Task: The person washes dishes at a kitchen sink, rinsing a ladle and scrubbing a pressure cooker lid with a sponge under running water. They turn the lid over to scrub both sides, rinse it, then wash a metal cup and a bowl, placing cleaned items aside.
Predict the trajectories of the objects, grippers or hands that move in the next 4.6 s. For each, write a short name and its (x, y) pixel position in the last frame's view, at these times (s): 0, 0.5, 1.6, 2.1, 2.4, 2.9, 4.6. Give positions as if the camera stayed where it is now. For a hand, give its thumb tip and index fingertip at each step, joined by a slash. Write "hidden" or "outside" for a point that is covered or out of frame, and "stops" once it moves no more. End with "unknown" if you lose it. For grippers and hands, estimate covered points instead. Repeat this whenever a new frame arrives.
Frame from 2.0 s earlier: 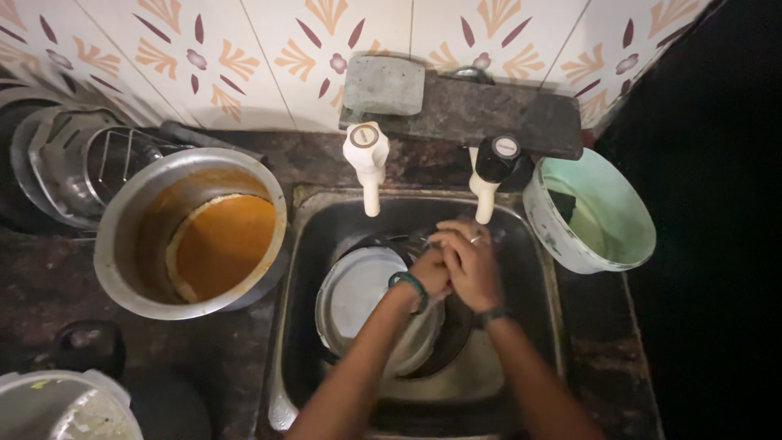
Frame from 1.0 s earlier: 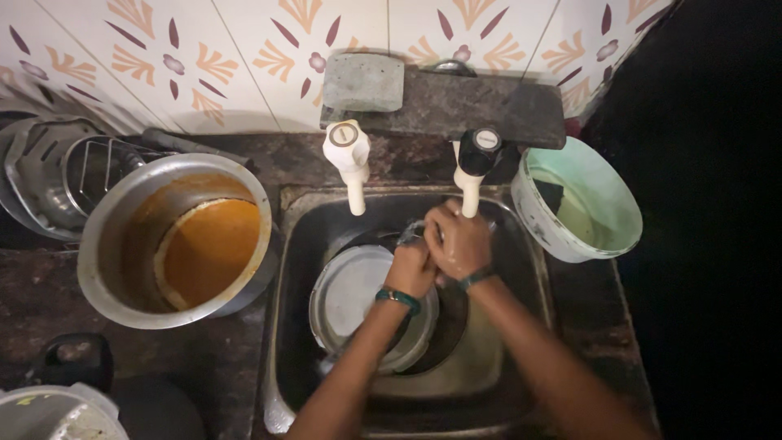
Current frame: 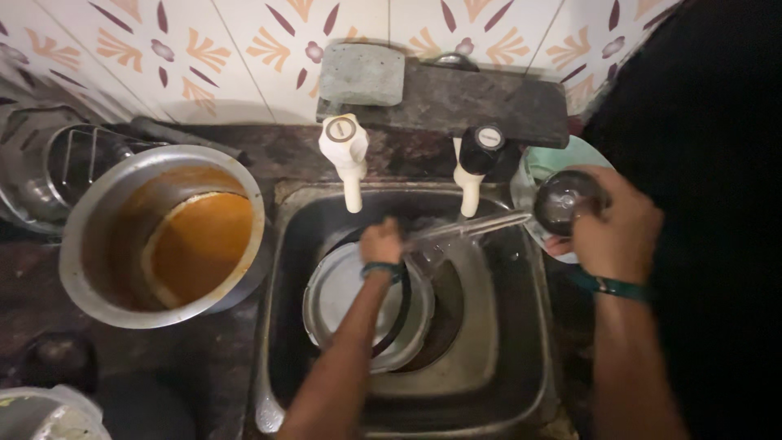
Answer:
steel ladle: (503, 221) (404, 260) (467, 235) (503, 253) (541, 273) hidden hidden
black rubber gasket ring: (358, 291) (358, 291) (358, 291) (358, 291) (358, 291) (358, 291) (375, 277)
left hand: (404, 218)/(401, 229) (439, 232)/(440, 258) (441, 242)/(447, 243) (395, 233)/(393, 229) (412, 209)/(420, 213) (527, 373)/(525, 367) (386, 281)/(385, 262)
right hand: (567, 206)/(563, 173) (472, 236)/(446, 219) (521, 208)/(519, 202) (581, 245)/(575, 234) (625, 302)/(621, 288) outside unknown

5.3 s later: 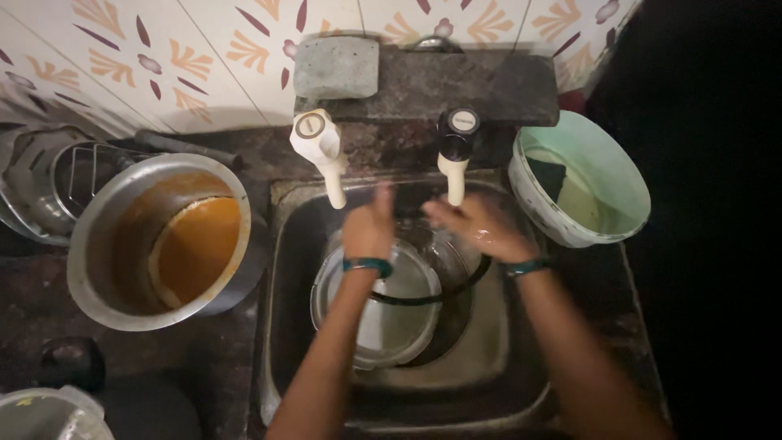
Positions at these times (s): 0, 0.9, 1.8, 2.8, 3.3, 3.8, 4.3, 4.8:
black rubber gasket ring: (423, 251) (422, 229) (421, 243) outside hidden hidden hidden hidden
aluminium pressure cooker lid: (376, 303) (376, 303) (376, 303) (376, 303) (376, 303) (373, 290) (367, 250) (407, 248)
left hand: (381, 198)/(383, 226) (370, 195)/(375, 221) (404, 185)/(394, 196) (520, 328)/(513, 311) (446, 235)/(445, 221) (409, 337)/(404, 337) (362, 247)/(349, 238) (363, 243)/(361, 245)
right hand: (438, 214)/(444, 223) (455, 210)/(449, 215) (443, 217)/(452, 226) outside outside outside/(772, 367) (426, 233)/(425, 211) (442, 185)/(445, 189)

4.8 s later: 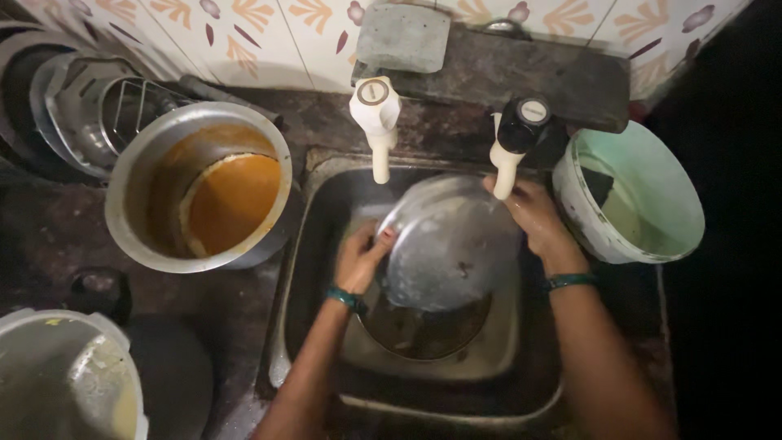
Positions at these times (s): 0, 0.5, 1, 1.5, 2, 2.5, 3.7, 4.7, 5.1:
aluminium pressure cooker lid: (447, 244) (450, 245) (452, 253) (468, 263) (433, 243) (421, 250) (467, 261) (457, 252) (474, 264)
left hand: (394, 230)/(390, 232) (404, 225)/(402, 232) (411, 219)/(414, 221) (413, 217)/(424, 233) (356, 228)/(380, 222) (364, 245)/(385, 248) (399, 261)/(402, 231) (389, 257)/(392, 229) (388, 231)/(416, 225)
right hand: (486, 183)/(486, 187) (497, 183)/(488, 182) (474, 189)/(478, 193) (446, 174)/(453, 168) (450, 261)/(482, 220) (443, 246)/(453, 231) (479, 254)/(475, 244) (464, 294)/(467, 277) (429, 243)/(405, 216)

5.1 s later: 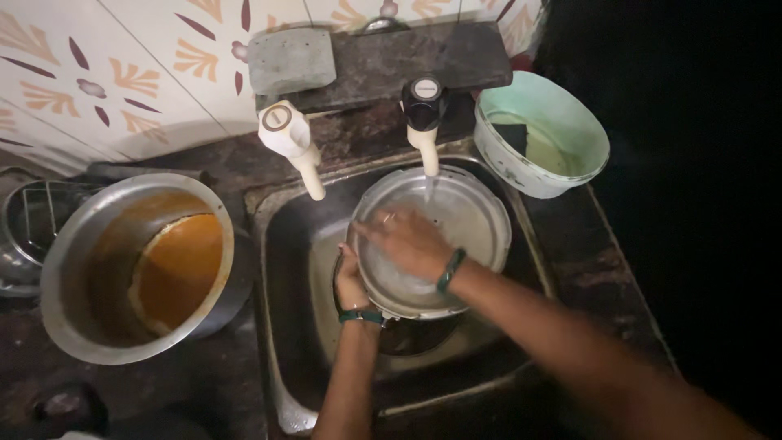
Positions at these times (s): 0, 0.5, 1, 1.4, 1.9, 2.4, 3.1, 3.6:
aluminium pressure cooker lid: (430, 242) (406, 238) (390, 234) (369, 262) (340, 282) (347, 276) (395, 259) (404, 251)
small black cooker whistle weight: hidden hidden hidden hidden (402, 275) (427, 217) (425, 234) (442, 249)
left hand: (345, 242)/(369, 228) (320, 246)/(333, 237) (308, 256)/(342, 243) (294, 264)/(320, 274) (291, 290)/(306, 300) (295, 278)/(316, 300) (339, 260)/(362, 280) (351, 258)/(375, 282)
right hand: (385, 238)/(353, 222) (438, 292)/(440, 287) (433, 183)/(429, 204) (396, 195)/(397, 193) (403, 297)/(391, 275) (423, 206)/(418, 208) (411, 221)/(418, 222) (443, 247)/(438, 239)

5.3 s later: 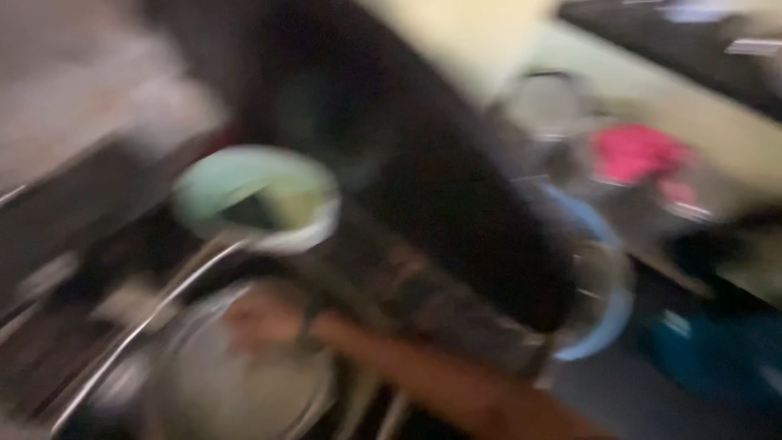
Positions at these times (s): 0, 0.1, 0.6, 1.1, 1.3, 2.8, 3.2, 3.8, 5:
aluminium pressure cooker lid: (244, 367) (255, 369) (242, 355) (267, 342) (272, 363) (501, 251) (497, 250) hidden hidden
pressure cooker pot with black handle: outside outside outside outside outside outside outside outside (241, 425)
small black cooker whistle weight: hidden hidden hidden (264, 396) outside (499, 239) (492, 239) hidden hidden
right hand: (207, 297)/(181, 319) (197, 309)/(172, 335) outside/(266, 435) (279, 345)/(291, 333) (328, 321)/(338, 319) (535, 250)/(522, 254) (573, 257)/(560, 258) (285, 293)/(274, 289) (315, 314)/(308, 303)

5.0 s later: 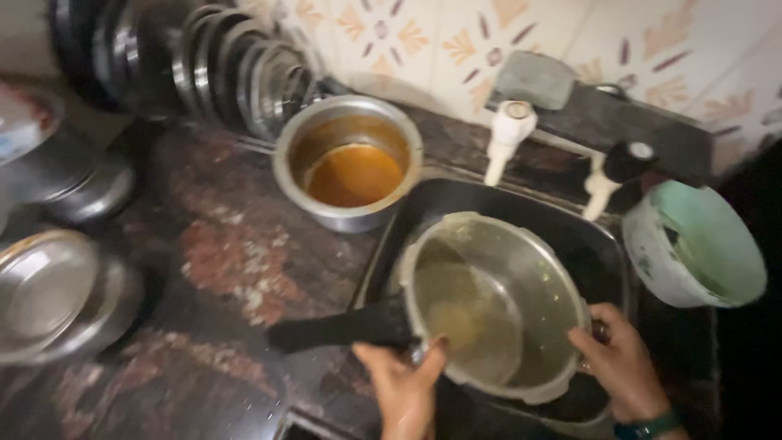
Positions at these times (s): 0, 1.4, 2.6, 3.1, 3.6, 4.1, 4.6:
pressure cooker pot with black handle: (491, 306) (515, 286) (517, 292) (514, 298) (512, 300) (492, 306) (473, 284)
left hand: (443, 346)/(376, 322) (470, 261)/(441, 251) (469, 278)/(444, 257) (478, 269)/(428, 255) (478, 272)/(430, 246) (501, 295)/(462, 250) (502, 373)/(501, 355)
right hand: (573, 332)/(572, 321) (619, 200)/(648, 166) (568, 238)/(558, 232) (462, 330)/(456, 333) (491, 323)/(505, 286) (541, 315)/(535, 313) (507, 258)/(495, 248)

